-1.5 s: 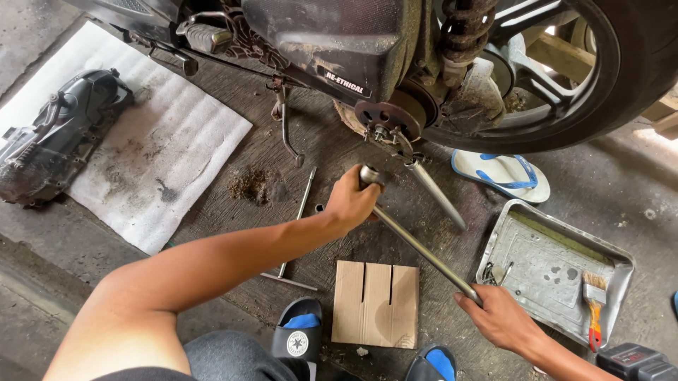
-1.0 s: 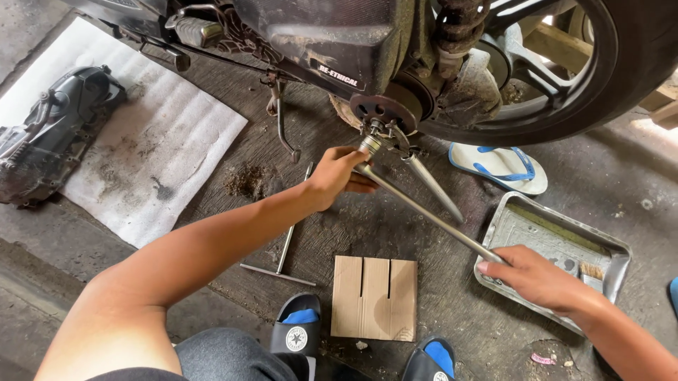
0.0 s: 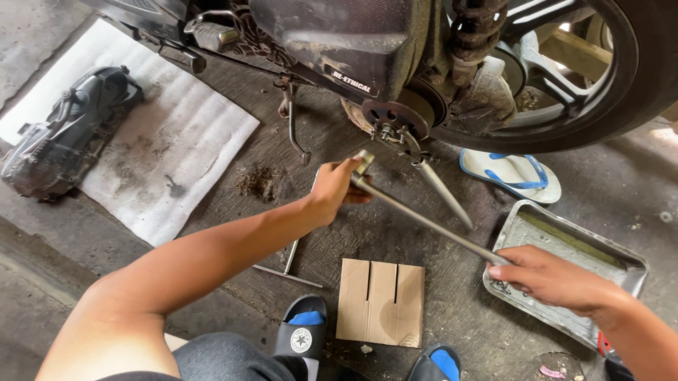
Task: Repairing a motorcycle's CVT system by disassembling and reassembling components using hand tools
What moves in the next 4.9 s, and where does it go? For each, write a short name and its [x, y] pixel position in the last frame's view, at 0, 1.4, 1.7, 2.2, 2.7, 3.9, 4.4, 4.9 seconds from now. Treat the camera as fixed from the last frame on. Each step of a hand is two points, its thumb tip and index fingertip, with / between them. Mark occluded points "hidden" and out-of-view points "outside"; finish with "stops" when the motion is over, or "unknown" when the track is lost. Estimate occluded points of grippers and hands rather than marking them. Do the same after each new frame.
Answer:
long steel breaker bar with socket: [434, 226] [322, 132] [315, 122] [327, 118] [321, 150] [369, 259] [367, 252] [355, 238]
deep silver socket: [325, 209] [325, 209] [325, 209] [325, 209] [325, 209] [325, 209] [347, 189] [373, 164]
left hand: [358, 162]/[363, 174] [252, 73]/[255, 78] [252, 63]/[250, 59] [250, 63]/[249, 56] [266, 67]/[267, 80] [326, 224]/[329, 192] [341, 184]/[347, 187] [363, 175]/[359, 173]
right hand: [491, 269]/[504, 287] [369, 168]/[367, 143] [364, 160]/[366, 133] [394, 147]/[406, 137] [373, 200]/[376, 189] [405, 277]/[418, 281] [406, 264]/[412, 255] [388, 167]/[375, 148]

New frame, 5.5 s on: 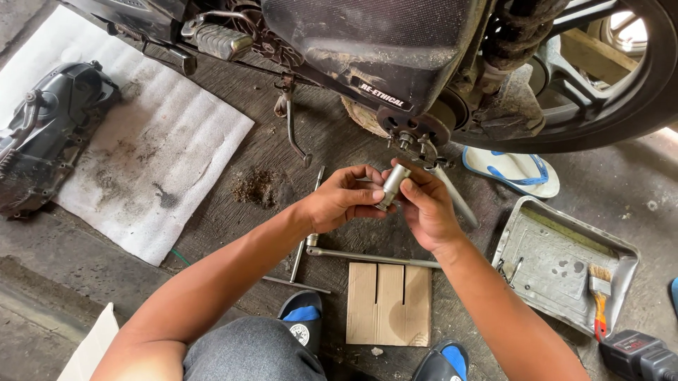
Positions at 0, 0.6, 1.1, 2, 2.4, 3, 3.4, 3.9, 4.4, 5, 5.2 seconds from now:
long steel breaker bar with socket: [376, 258] [376, 258] [376, 258] [376, 258] [376, 258] [376, 266] [370, 266] [389, 277] [408, 286] [383, 282] [393, 285]
deep silver socket: [393, 184] [399, 160] [401, 158] [396, 156] [368, 172] [281, 206] [262, 196] stops
left hand: [384, 193]/[382, 183] [390, 171]/[387, 147] [396, 167]/[397, 144] [406, 171]/[403, 147] [366, 179]/[367, 152] [283, 215]/[277, 202] [300, 266]/[319, 235] [362, 288]/[359, 281] [346, 269]/[348, 236] [380, 180]/[375, 163] [393, 154]/[380, 138]
right hand: [404, 182]/[396, 161] [399, 171]/[397, 171] [403, 168]/[400, 172] [403, 161]/[398, 168] [394, 175]/[383, 182] [346, 269]/[351, 257] [344, 266]/[348, 259] [378, 264]/[389, 293] [362, 255]/[367, 270] [342, 239]/[355, 229] [422, 175]/[465, 161]

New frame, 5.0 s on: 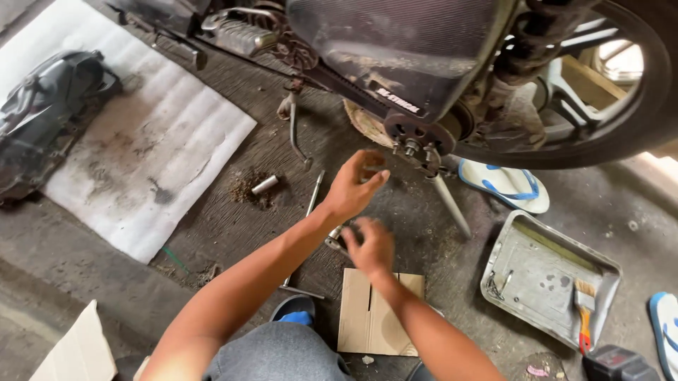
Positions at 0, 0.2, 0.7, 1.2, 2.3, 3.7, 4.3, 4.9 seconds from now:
Y-shaped pulley holder tool: [428, 164] [428, 164] [430, 163] [358, 166] [310, 149] [286, 94] [263, 97] [279, 124]
silver metal extension pipe: [453, 207] [453, 207] [427, 225] [397, 245] [348, 203] hidden hidden [403, 209]
left hand: [388, 173]/[383, 157] [403, 149]/[391, 133] [404, 147]/[398, 145] [323, 140]/[318, 133] [250, 137]/[294, 118] [281, 87]/[267, 72] [242, 77]/[234, 70] [279, 109]/[272, 111]
right hand: [342, 232]/[355, 223] [427, 172]/[468, 162] [432, 181]/[435, 181] [357, 179]/[360, 180] [323, 149]/[311, 150] [284, 127]/[290, 112] [302, 134]/[300, 110] [335, 191]/[341, 177]

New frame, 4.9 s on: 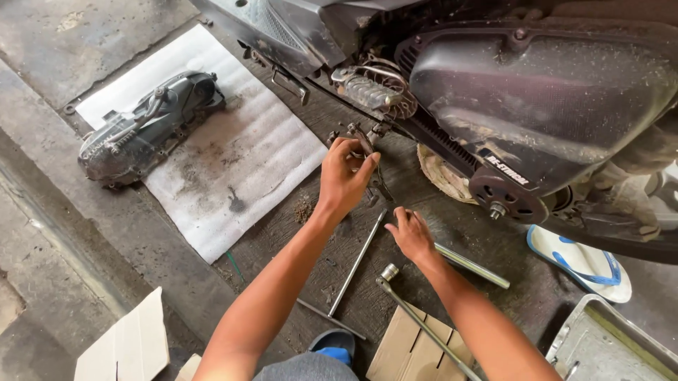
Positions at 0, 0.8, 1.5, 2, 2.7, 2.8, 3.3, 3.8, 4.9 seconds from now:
Y-shaped pulley holder tool: [367, 161] [407, 207] [397, 214] [390, 215] [383, 139] [383, 131] [382, 133] [376, 135] [377, 139]
left hand: [376, 151]/[366, 150] [390, 223]/[385, 201] [376, 224]/[375, 218] [361, 213]/[372, 231] [389, 138]/[371, 116] [390, 131]/[374, 111] [394, 126]/[377, 109] [352, 143]/[354, 130] [356, 138]/[362, 136]
right hand: [387, 227]/[397, 216] [418, 202]/[424, 190] [402, 212]/[410, 195] [397, 214]/[403, 199] [383, 148]/[382, 146] [380, 144]/[382, 141] [388, 131]/[383, 131] [379, 136]/[385, 130] [377, 139]/[384, 133]

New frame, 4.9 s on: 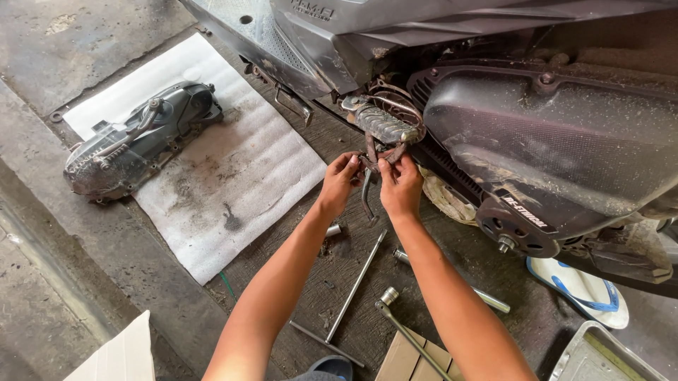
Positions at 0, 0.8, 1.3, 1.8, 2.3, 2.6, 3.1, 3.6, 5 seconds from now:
Y-shaped pulley holder tool: [378, 160] [378, 160] [380, 159] [381, 160] [383, 159] [391, 159] [405, 162] [402, 154] [399, 164]
left hand: [356, 157]/[362, 155] [351, 145]/[355, 170] [361, 148]/[364, 167] [357, 148]/[362, 158] [359, 145]/[359, 140] [404, 150]/[369, 127] [406, 141]/[386, 142] [411, 138]/[387, 129] [374, 159]/[380, 159]
right hand: [379, 161]/[386, 154] [380, 161]/[386, 154] [385, 160]/[389, 153] [386, 161]/[390, 154] [388, 161]/[391, 154] [394, 164]/[394, 160] [406, 166]/[408, 153] [401, 172]/[407, 163] [402, 179]/[403, 183]

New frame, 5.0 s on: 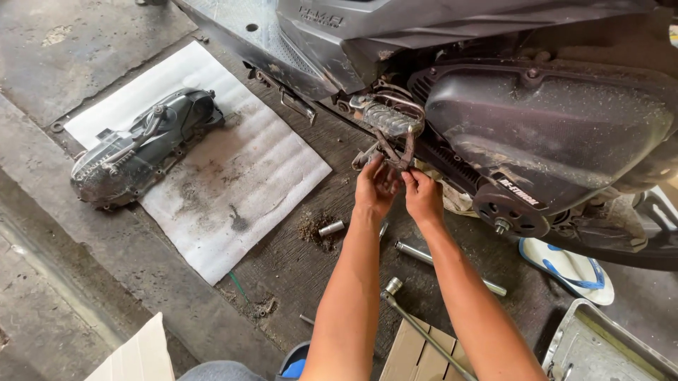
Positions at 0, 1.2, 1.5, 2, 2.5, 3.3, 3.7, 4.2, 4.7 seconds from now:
deep silver socket: [332, 228] [333, 223] [331, 227] [309, 197] stops
Y-shaped pulley holder tool: [400, 159] [397, 158] [394, 158] [398, 158] [399, 159] [390, 147] [402, 151] [394, 139] [393, 134]
left hand: [376, 156]/[381, 156] [334, 221]/[323, 215] [332, 235]/[323, 228] [313, 200]/[310, 201] [305, 213]/[299, 209] [415, 132]/[368, 124] [413, 132]/[375, 122] [418, 136]/[385, 126] [420, 134]/[381, 124]
right hand: [404, 173]/[405, 176] [401, 170]/[397, 178] [399, 171]/[394, 179] [401, 170]/[396, 178] [401, 170]/[396, 177] [402, 171]/[398, 176] [400, 170]/[400, 177] [416, 210]/[420, 197] [430, 249]/[439, 243]

